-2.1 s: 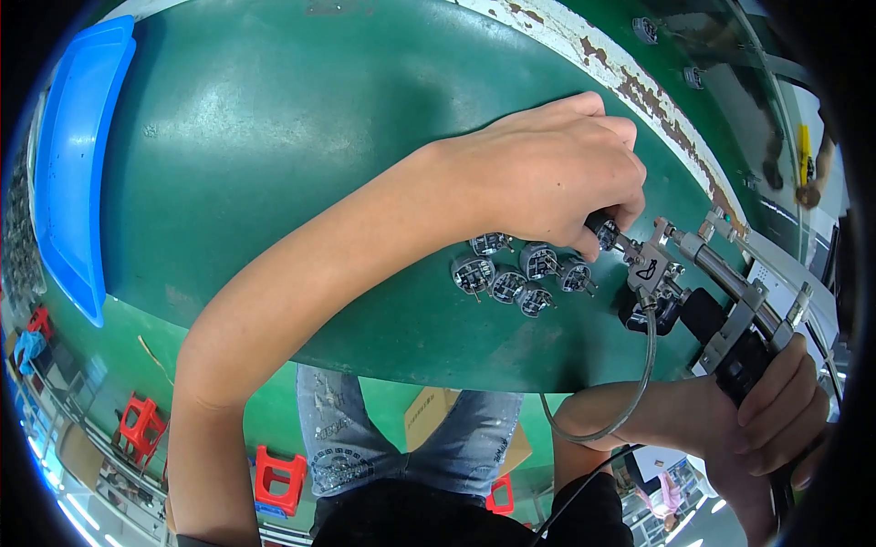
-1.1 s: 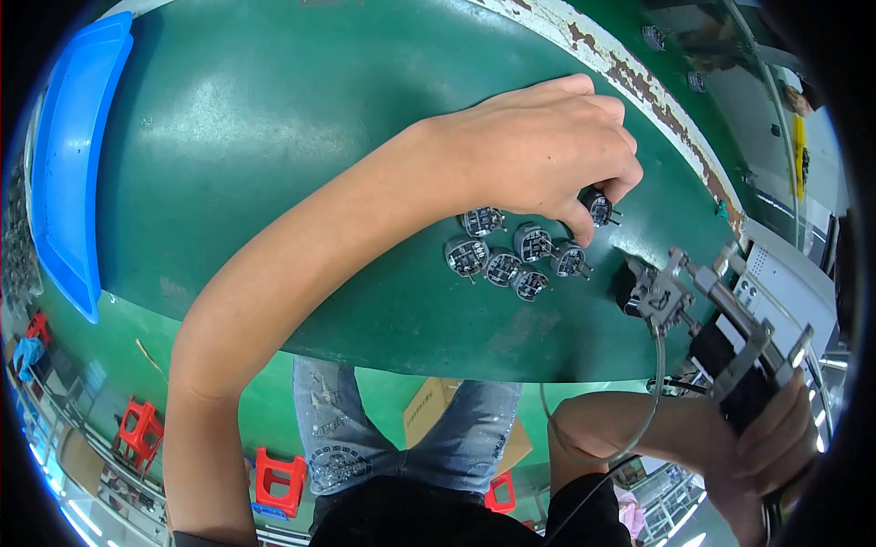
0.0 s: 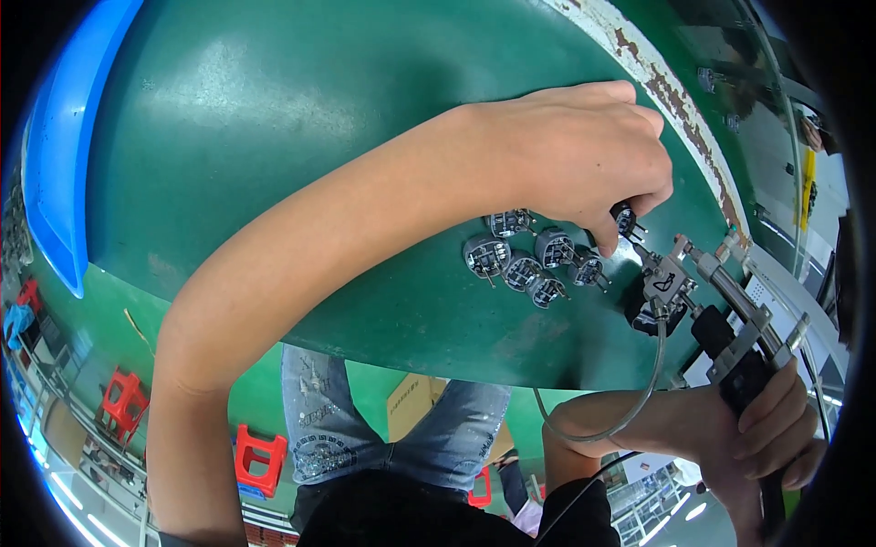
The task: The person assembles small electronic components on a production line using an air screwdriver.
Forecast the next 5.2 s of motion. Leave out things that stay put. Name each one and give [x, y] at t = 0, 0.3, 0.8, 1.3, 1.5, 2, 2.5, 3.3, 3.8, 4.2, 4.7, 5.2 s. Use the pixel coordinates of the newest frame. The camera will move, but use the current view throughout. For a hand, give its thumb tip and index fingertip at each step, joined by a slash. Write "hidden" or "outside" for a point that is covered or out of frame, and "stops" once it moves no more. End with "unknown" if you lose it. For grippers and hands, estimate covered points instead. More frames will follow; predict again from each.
air screwdriver with green lever: [734, 358] [743, 422] [748, 396] [751, 390] [748, 361] [743, 344] [747, 345] [737, 371] [738, 364] [736, 365] [748, 421] [744, 392]
round gray plug component: [623, 219] [611, 217] [597, 218] [597, 234] [588, 255] stops
round gray plug component: hidden hidden outside [633, 196] [620, 213] [618, 214] [626, 219] [624, 215] [625, 214] [625, 213] [627, 211] [568, 237]
left hand: [603, 239]/[619, 205] [596, 239]/[615, 210] outside [611, 210]/[633, 188] [603, 232]/[624, 212] [601, 229]/[622, 211] [603, 232]/[626, 212] [602, 232]/[621, 201] [605, 232]/[624, 203] [607, 234]/[627, 202] [602, 225]/[625, 201] outside

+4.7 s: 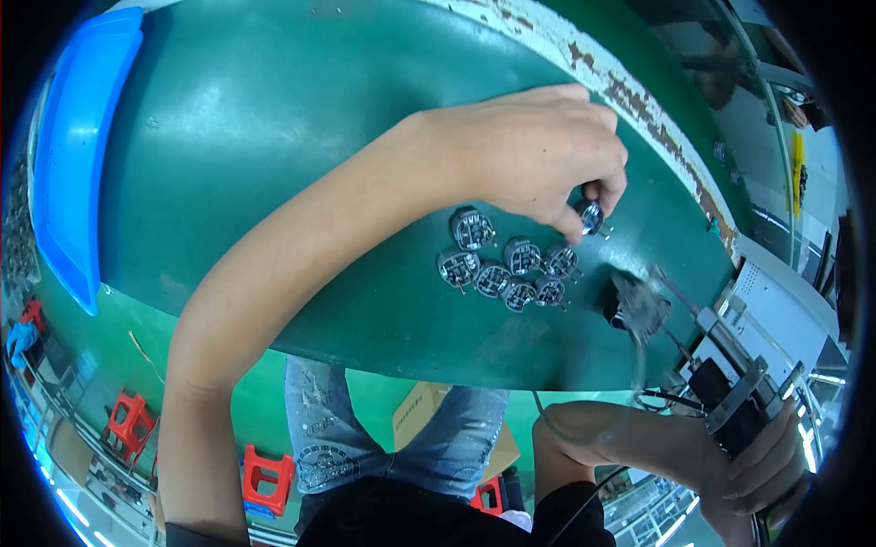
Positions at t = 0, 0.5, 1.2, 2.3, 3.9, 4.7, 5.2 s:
air screwdriver with green lever: [730, 408] [724, 379] [726, 363] [715, 336] hidden [708, 348] [735, 410]
round gray plug component: [589, 216] [527, 249] stops
round gray plug component: hidden outside [575, 208] [575, 214] [572, 211] stops
left hand: [570, 232]/[591, 207] outside [561, 221]/[588, 200] [556, 229]/[580, 209] [557, 227]/[574, 202] stops

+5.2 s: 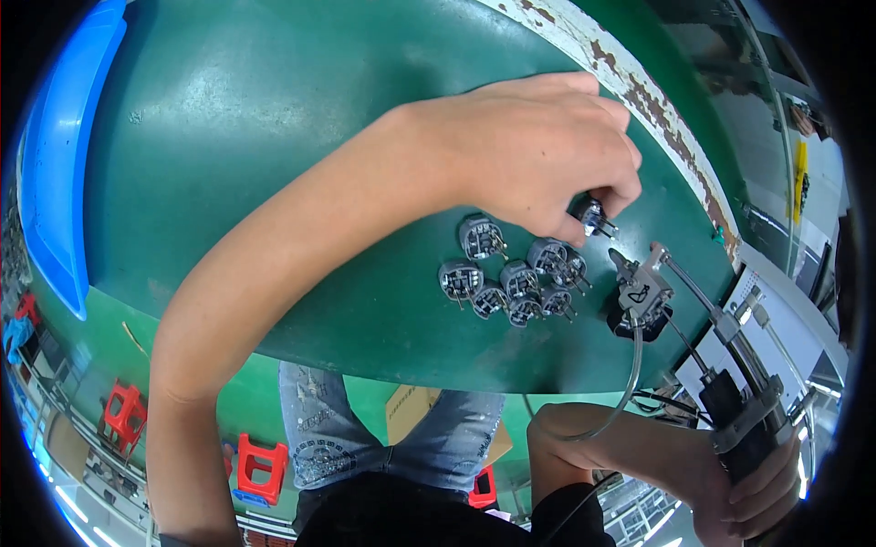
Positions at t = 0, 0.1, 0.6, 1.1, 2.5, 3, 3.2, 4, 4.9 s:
air screwdriver with green lever: [736, 421] [738, 430] [735, 406] [737, 393] [721, 347] [717, 398] [722, 397] [729, 390] [796, 462]
round gray plug component: [589, 213] [585, 223] [547, 255] [547, 255] [547, 255] [547, 255] [547, 255] [547, 255] hidden
round gray plug component: hidden hidden outside [597, 222] [598, 228] [596, 225] [602, 226] [606, 236] [570, 183]
left hand: [577, 235]/[594, 212] [565, 237]/[588, 212] [638, 15]/outside [581, 232]/[607, 215] [581, 240]/[603, 223] [576, 237]/[596, 216] [584, 239]/[602, 218] [580, 247]/[602, 226] [531, 192]/[578, 175]

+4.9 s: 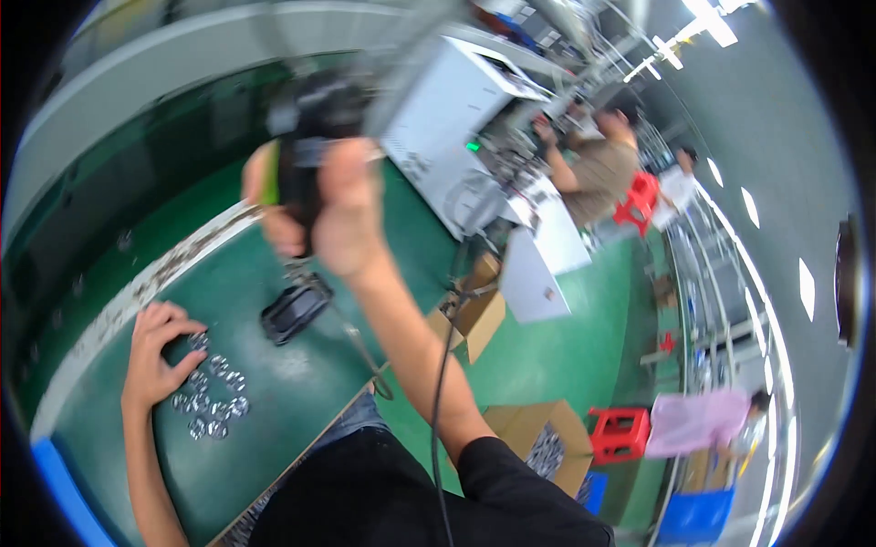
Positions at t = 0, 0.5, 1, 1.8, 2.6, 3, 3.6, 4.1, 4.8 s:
air screwdriver with green lever: [304, 171] [311, 254] [303, 235] [312, 277] [204, 270] [199, 265] [152, 333] [139, 363] [141, 341]
pile of gray plug components: [209, 401] [217, 397] [228, 391] outside hidden hidden hidden hidden hidden
round gray plug component: hidden hidden hidden hidden [59, 297] [76, 258] [80, 314] [85, 334] [122, 357]
left hand: [198, 365]/[192, 337] [222, 413]/[194, 339] [254, 388]/[218, 329] [212, 542]/[183, 536] [67, 287]/[59, 283] [83, 261]/[72, 261] [101, 300]/[88, 288] [97, 309]/[91, 315] [136, 351]/[124, 342]
right hand: [338, 141]/[250, 192] [320, 226]/[273, 276] [319, 200]/[284, 268] [440, 187]/[310, 219] [180, 269]/[182, 311] [158, 282]/[177, 315] [143, 345]/[165, 363] [119, 364]/[151, 377] [118, 357]/[148, 377]

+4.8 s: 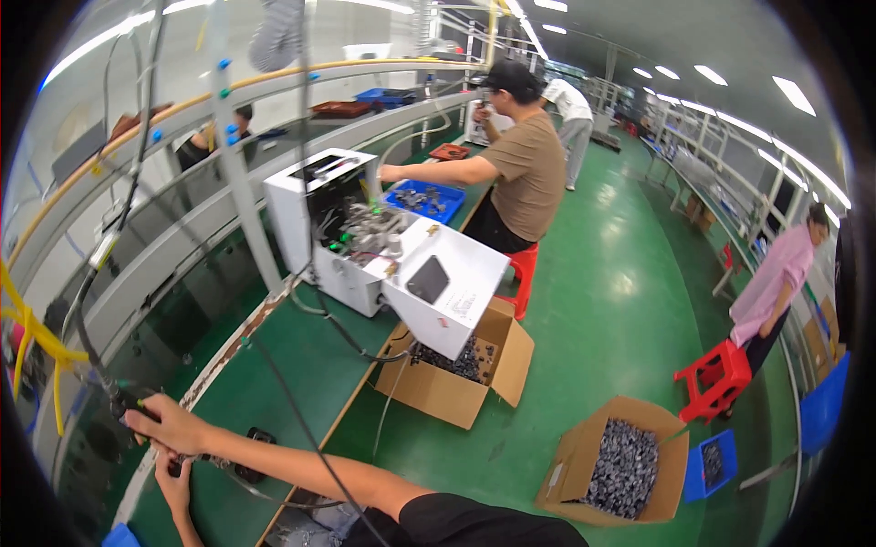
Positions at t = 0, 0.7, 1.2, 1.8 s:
air screwdriver with green lever: [140, 413] [177, 415] [183, 425] [175, 431]
round gray plug component: [175, 468] [226, 458] stops
left hand: [185, 463]/[175, 458] [239, 467]/[226, 458] stops
right hand: [124, 413]/[150, 437] [139, 368]/[147, 380] [139, 388]/[149, 392] [129, 396]/[144, 401]

